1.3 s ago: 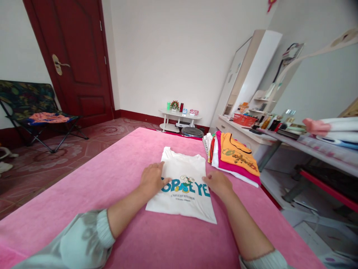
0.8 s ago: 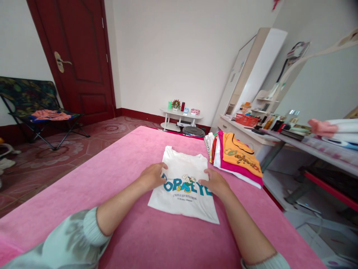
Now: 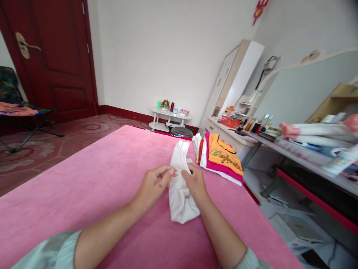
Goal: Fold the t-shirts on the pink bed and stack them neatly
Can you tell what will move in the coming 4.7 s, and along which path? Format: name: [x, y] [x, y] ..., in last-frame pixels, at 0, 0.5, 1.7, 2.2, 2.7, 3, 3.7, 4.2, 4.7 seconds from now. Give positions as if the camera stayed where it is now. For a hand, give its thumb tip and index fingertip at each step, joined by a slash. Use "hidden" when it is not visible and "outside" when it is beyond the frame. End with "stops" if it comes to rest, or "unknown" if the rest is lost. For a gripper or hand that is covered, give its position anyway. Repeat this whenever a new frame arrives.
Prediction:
white Popeye t-shirt: [182, 185] [232, 139] [220, 151] [223, 155] stops
left hand: [173, 174]/[178, 174] [160, 174]/[164, 171] [159, 175]/[163, 173] [159, 175]/[163, 175] [159, 177]/[164, 178] stops
right hand: [184, 171]/[181, 171] [234, 135]/[230, 133] [225, 141]/[230, 139] [193, 165]/[192, 158] [177, 182]/[176, 172] stops

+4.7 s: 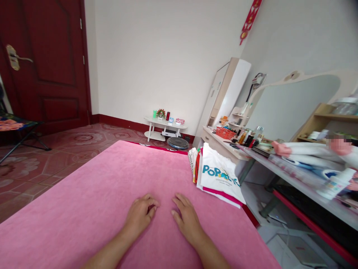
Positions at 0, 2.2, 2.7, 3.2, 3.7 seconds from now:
white Popeye t-shirt: [219, 173] hidden [146, 222] [143, 213] [150, 217]
left hand: [154, 207]/[161, 208] [131, 182]/[129, 172] [143, 198]/[147, 189] [107, 166]/[106, 164] [144, 195]/[147, 195]

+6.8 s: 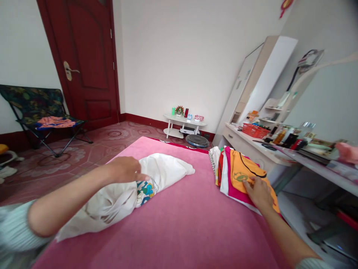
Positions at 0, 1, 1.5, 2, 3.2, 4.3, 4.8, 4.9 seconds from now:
white Popeye t-shirt: [134, 191] [141, 162] [121, 172] stops
orange t-shirt with black trim: [249, 177] [249, 177] [248, 175] [156, 211] [161, 195] [156, 200] [157, 235] [157, 236]
left hand: [147, 179]/[137, 178] [162, 172]/[160, 163] [161, 178]/[160, 169] [156, 169]/[158, 163] [147, 162]/[148, 158] [112, 139]/[102, 142] [145, 202]/[157, 185] [144, 207]/[157, 187]
right hand: [246, 180]/[251, 179] [249, 178]/[251, 181] [250, 172]/[249, 168] [160, 252]/[158, 243] [177, 211]/[174, 193] outside [195, 229]/[187, 207] [195, 231]/[187, 212]

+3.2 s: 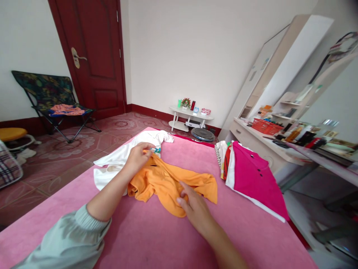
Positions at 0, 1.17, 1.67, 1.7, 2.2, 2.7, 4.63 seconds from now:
orange t-shirt with black trim: [168, 183] [167, 187] [163, 220] [163, 220] [195, 220] [142, 123] [141, 150]
magenta buttoned t-shirt: [256, 179] [256, 179] [256, 179] [256, 179] [256, 179] [256, 179] [176, 212]
left hand: [155, 151]/[155, 148] [123, 123]/[113, 126] [152, 189]/[164, 174] [151, 193]/[163, 176] [151, 249]/[169, 231] [121, 129]/[120, 119] [170, 252]/[175, 253]
right hand: [182, 199]/[180, 183] outside [200, 218]/[192, 197] [200, 220]/[192, 201] [227, 183]/[225, 180] [186, 128]/[188, 122] [191, 200]/[180, 178]

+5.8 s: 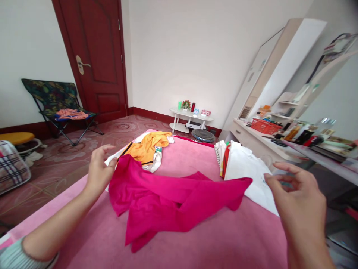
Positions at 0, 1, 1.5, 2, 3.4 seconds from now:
magenta buttoned t-shirt: [171, 200] [158, 199] [162, 214] [146, 188] [140, 156]
white t-shirt with blue characters: [249, 172] [249, 172] [249, 172] [249, 172] [260, 155]
left hand: [118, 157]/[117, 148] [112, 188]/[120, 172] [126, 208]/[135, 185] unknown
right hand: [267, 173]/[273, 164] [240, 204]/[240, 205] [207, 216]/[203, 182] [191, 153]/[189, 151] [224, 166]/[223, 169]

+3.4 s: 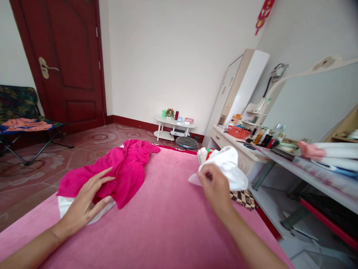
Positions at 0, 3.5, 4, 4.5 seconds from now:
white t-shirt with blue characters: [224, 168] [155, 236] [118, 142] [117, 166]
left hand: [112, 193]/[117, 179] [92, 267]/[98, 266] [81, 176]/[102, 166] [102, 205]/[112, 192]
right hand: [202, 175]/[202, 179] [212, 218]/[209, 218] [162, 156]/[164, 142] unknown

